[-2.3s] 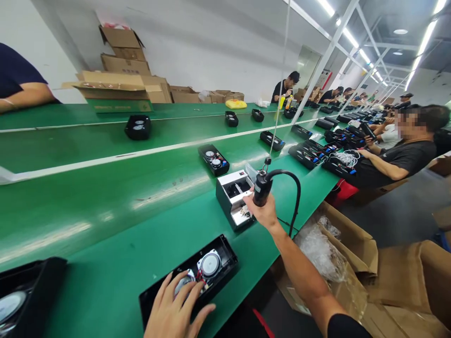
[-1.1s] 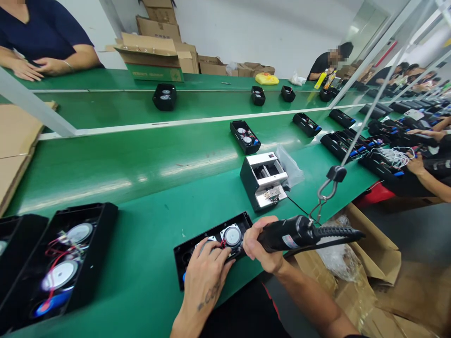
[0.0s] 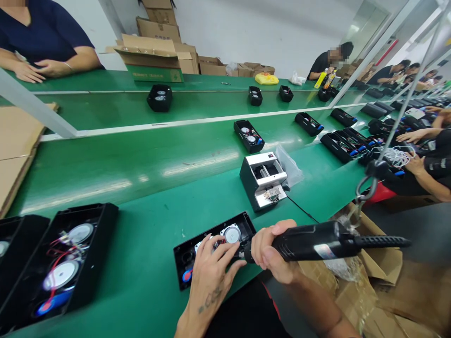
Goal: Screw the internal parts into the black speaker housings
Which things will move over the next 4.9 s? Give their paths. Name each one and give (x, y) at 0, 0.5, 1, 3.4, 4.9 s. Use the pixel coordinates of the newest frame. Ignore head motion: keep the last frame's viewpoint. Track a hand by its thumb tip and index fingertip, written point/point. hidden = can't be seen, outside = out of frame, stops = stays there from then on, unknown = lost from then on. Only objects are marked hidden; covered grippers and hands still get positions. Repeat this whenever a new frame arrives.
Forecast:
black electric screwdriver: (303, 243) (286, 236) hidden (309, 234) (283, 194)
black speaker housing: (214, 249) (213, 249) (211, 249) (215, 245) (175, 152)
left hand: (235, 256)/(238, 247) (229, 254)/(233, 247) (233, 254)/(235, 245) (220, 249)/(218, 235) (59, 318)/(34, 297)
right hand: (266, 247)/(277, 237) (251, 241)/(260, 229) unknown

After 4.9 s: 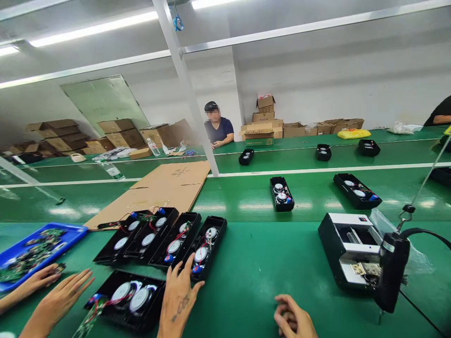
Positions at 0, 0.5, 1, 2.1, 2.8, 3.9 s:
black electric screwdriver: (391, 270) (391, 270) (391, 270) (391, 270) (391, 270) outside
black speaker housing: (206, 246) (223, 264) (273, 286) (283, 273) (284, 273) (282, 286)
left hand: (197, 277)/(195, 255) (213, 301)/(211, 283) (244, 311)/(255, 295) (273, 302)/(270, 303) (273, 301)/(270, 298) (278, 304)/(278, 308)
right hand: (275, 308)/(273, 302) (246, 259)/(231, 249) (287, 303)/(284, 310) (284, 299)/(272, 289) (277, 299)/(269, 289) (394, 246)/(414, 240)

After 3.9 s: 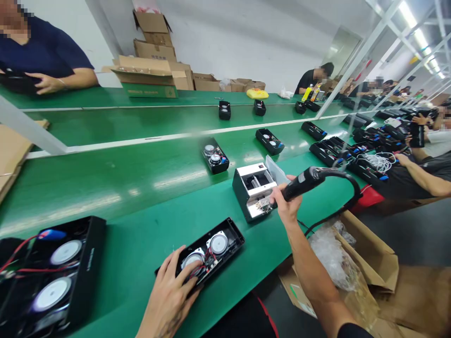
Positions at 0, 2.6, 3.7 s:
black electric screwdriver: (299, 185) hidden (285, 183)
left hand: (197, 278)/(197, 281) (205, 278)/(205, 276) (228, 259)/(226, 257)

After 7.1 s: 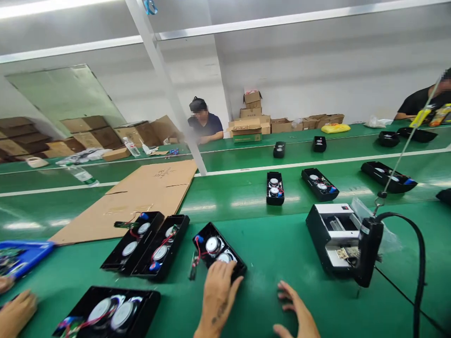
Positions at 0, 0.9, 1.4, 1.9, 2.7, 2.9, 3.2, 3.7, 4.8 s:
black speaker housing: (219, 253) (276, 280) (275, 280) (277, 281) (282, 267) (278, 267) (279, 266) (279, 266) (275, 285)
left hand: (235, 274)/(235, 265) (254, 292)/(253, 291) (259, 306)/(256, 293) (260, 300)/(267, 298) (270, 289)/(262, 285) (269, 288)/(258, 280) (270, 286)/(260, 282) (271, 284)/(258, 280) (270, 306)/(266, 302)
right hand: (276, 317)/(280, 286) (303, 324)/(303, 307) (282, 290)/(275, 295) (286, 299)/(279, 306) (278, 285)/(269, 278) (278, 282)/(265, 271) (273, 282)/(263, 270) (272, 282)/(261, 266) (356, 251)/(368, 245)

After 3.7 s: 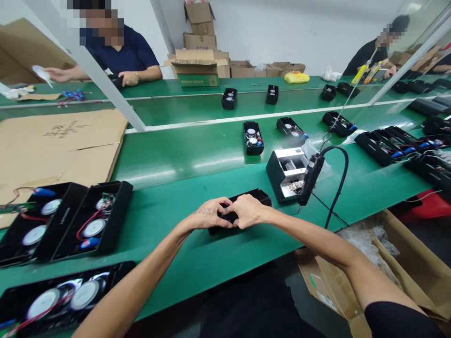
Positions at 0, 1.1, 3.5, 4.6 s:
black electric screwdriver: (311, 178) (311, 183) (264, 219) hidden
black speaker housing: (240, 210) (238, 223) (248, 216) (248, 215)
left hand: (232, 225)/(221, 225) (233, 240)/(229, 239) (245, 231)/(250, 221) (246, 233)/(243, 232)
right hand: (234, 223)/(223, 214) (300, 185)/(308, 179) (234, 228)/(238, 226) unknown

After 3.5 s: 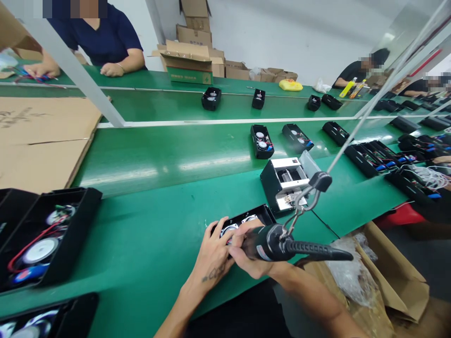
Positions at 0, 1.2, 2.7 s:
black electric screwdriver: (264, 243) hidden (341, 183)
left hand: (238, 249)/(243, 236) (238, 251)/(235, 249) (235, 245)/(233, 249)

